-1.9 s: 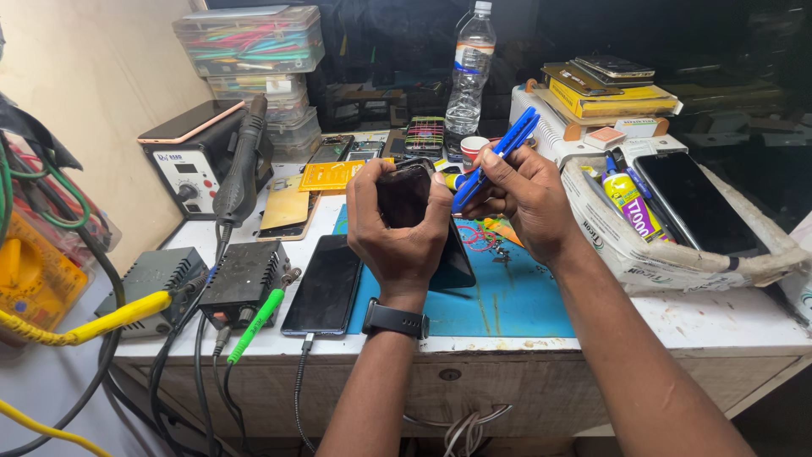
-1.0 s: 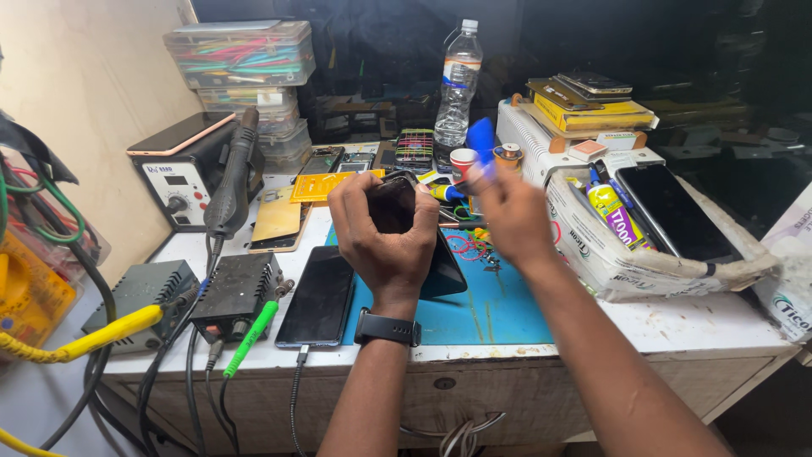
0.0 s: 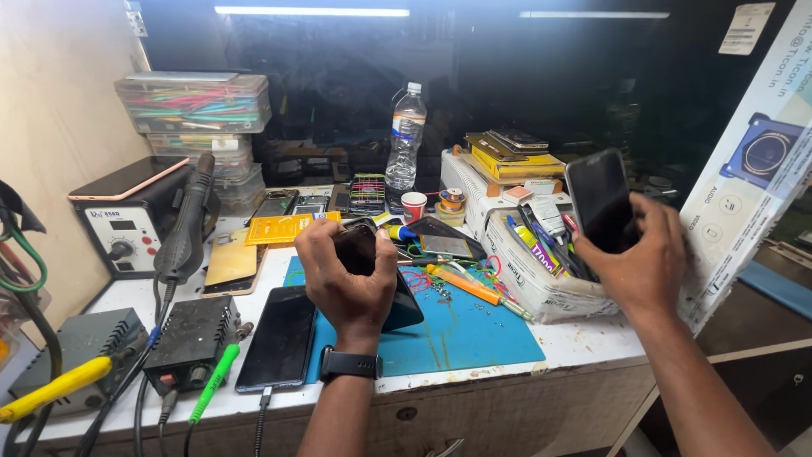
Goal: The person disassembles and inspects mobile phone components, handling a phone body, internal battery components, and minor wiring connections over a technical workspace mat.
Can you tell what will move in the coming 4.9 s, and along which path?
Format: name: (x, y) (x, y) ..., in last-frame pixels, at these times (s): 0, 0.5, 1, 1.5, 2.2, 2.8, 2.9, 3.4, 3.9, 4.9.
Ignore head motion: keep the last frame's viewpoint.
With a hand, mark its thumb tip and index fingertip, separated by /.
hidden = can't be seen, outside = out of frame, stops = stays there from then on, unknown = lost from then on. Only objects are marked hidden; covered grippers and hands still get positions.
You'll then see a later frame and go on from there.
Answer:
smartphone in clear case: (603, 203) (474, 198) (450, 225) (450, 216) (464, 216) (457, 213) (459, 217) (466, 218) stops
black phone display panel: (357, 254) (356, 248) (348, 247) stops
left hand: (381, 234)/(340, 227) (382, 231)/(336, 223) (375, 229)/(329, 222) (373, 228)/(327, 224) (374, 230)/(329, 221) (367, 229)/(322, 222) (367, 230)/(321, 225) (360, 227)/(316, 226) (363, 230)/(324, 227) (368, 229)/(329, 220)
right hand: (576, 236)/(629, 198) (497, 190)/(463, 191) (471, 209)/(442, 202) (449, 238)/(449, 203) (470, 214)/(454, 205) (447, 248)/(453, 201) (459, 229)/(451, 205) (468, 217)/(455, 212) (477, 212)/(460, 206) (484, 205)/(445, 208)

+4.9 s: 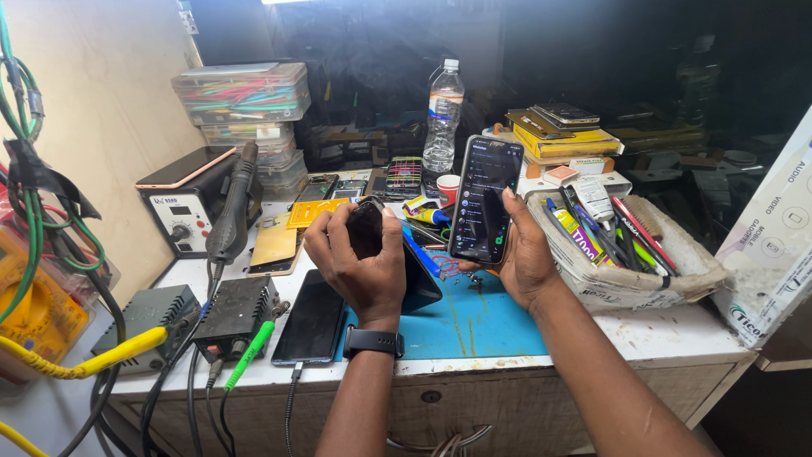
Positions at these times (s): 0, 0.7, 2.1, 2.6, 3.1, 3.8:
smartphone in clear case: (486, 201) (483, 201) (475, 204) outside outside outside
right hand: (508, 189)/(470, 193) (480, 208)/(478, 194) (515, 205)/(456, 191) outside outside outside

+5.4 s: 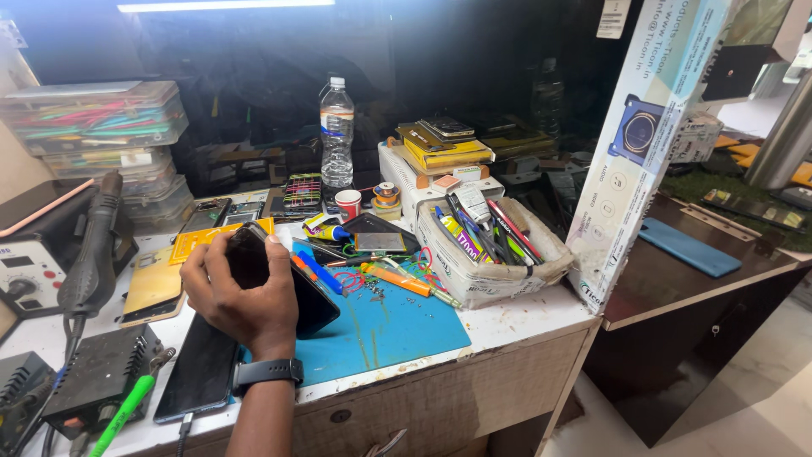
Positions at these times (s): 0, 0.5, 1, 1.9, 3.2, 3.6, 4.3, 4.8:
smartphone in clear case: hidden (515, 328) (455, 317) (495, 250) (521, 232) stops
phone body with silver inner frame: (292, 279) (290, 283) (294, 281) (294, 283) (287, 286) (304, 283) (317, 276) (333, 248)
black phone display panel: (249, 261) (246, 264) (243, 265) (241, 269) (254, 279) (284, 279) (284, 288) (273, 275)
left hand: (270, 245)/(230, 239) (268, 243)/(225, 240) (276, 242)/(231, 238) (277, 245)/(235, 240) (255, 249)/(228, 239) (263, 247)/(250, 241) (276, 244)/(256, 249) (276, 246)/(265, 239)
right hand: outside/(765, 232) (590, 418)/(508, 304) (502, 393)/(449, 286) (527, 308)/(493, 230) (287, 277)/(273, 253) (300, 281)/(287, 255) (313, 276)/(303, 250) (328, 247)/(336, 208)

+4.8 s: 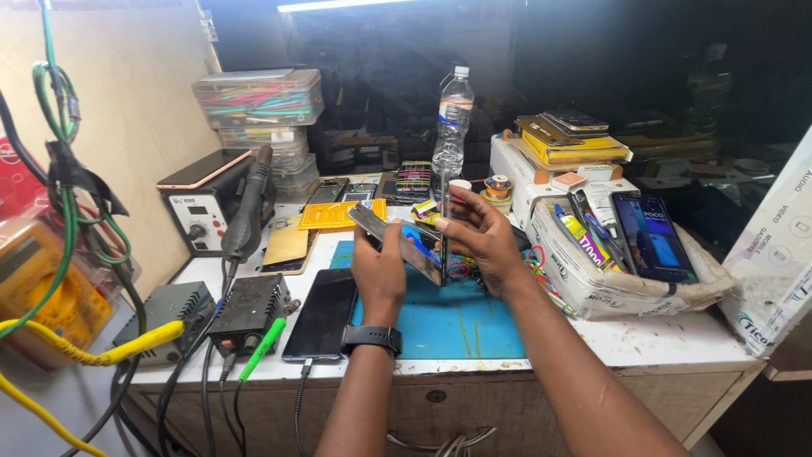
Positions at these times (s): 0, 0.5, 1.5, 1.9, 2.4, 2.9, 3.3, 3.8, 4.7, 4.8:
phone body with silver inner frame: (444, 228) (453, 216) (501, 206) (500, 206) (500, 208) (490, 207) (466, 226) (430, 266) (417, 270) (415, 269)
black phone display panel: (395, 242) (383, 228) (348, 246) (369, 236) (352, 240) (309, 209) stops
left hand: (394, 219)/(383, 212) (419, 248)/(379, 221) (352, 242)/(316, 247) (407, 240)/(354, 225) (384, 231)/(368, 226) (346, 208)/(347, 210) (441, 219)/(453, 234) (417, 251)/(427, 250) (408, 257)/(393, 245) (407, 259)/(380, 246)
right hand: (441, 226)/(450, 190) (448, 221)/(461, 187) (532, 183)/(483, 178) (530, 184)/(484, 180) (528, 183)/(483, 180) (517, 180)/(469, 180) (483, 192)/(443, 202) (450, 227)/(435, 244) (487, 229)/(485, 221) (480, 232)/(477, 225)

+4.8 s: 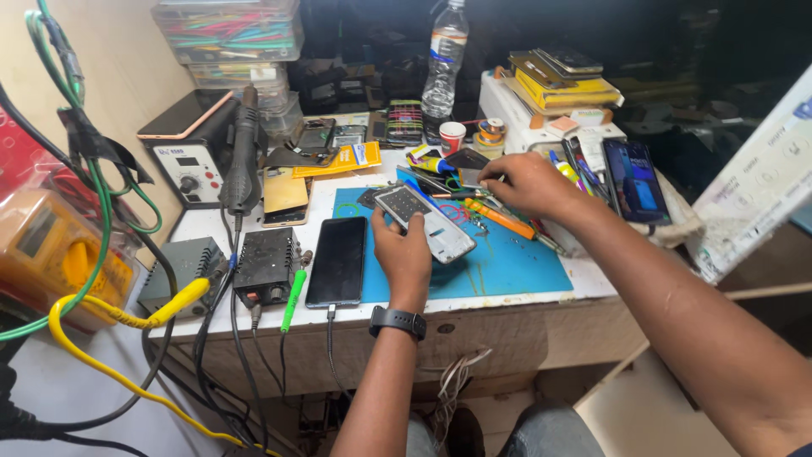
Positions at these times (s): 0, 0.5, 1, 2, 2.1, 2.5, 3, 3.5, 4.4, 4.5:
phone body with silver inner frame: (425, 223) (426, 232) (430, 236) (427, 246) (428, 249) stops
copper-handled craft knife: hidden hidden hidden (519, 243) (518, 253) (525, 258) (530, 259) (525, 264) (515, 268) (518, 268)
left hand: (418, 215)/(390, 201) (417, 222)/(361, 199) (419, 222)/(374, 194) (421, 229)/(374, 210) (422, 230)/(375, 211) stops
right hand: (487, 187)/(483, 179) (437, 177)/(437, 172) (460, 197)/(463, 191) (492, 239)/(499, 237) (497, 250)/(496, 246) (502, 259)/(506, 261) (503, 257)/(509, 260) (501, 261)/(508, 267) stops

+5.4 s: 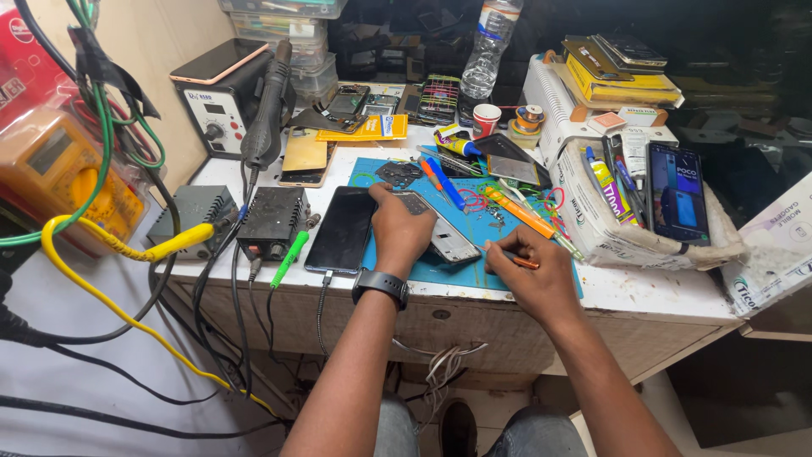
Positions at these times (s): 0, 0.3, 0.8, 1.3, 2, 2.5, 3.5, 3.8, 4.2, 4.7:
copper-handled craft knife: (513, 258) (529, 262) (522, 266) (515, 266) (508, 260) (510, 265) (726, 261) (718, 259) (725, 247) (732, 236)
right hand: (490, 252)/(497, 257) (501, 255)/(504, 249) (497, 262)/(500, 258) (493, 263)/(494, 257) (489, 259)/(491, 252) (488, 263)/(489, 256) (652, 252)/(723, 233) (646, 258)/(703, 248) (651, 251)/(712, 235) (653, 239)/(717, 222)

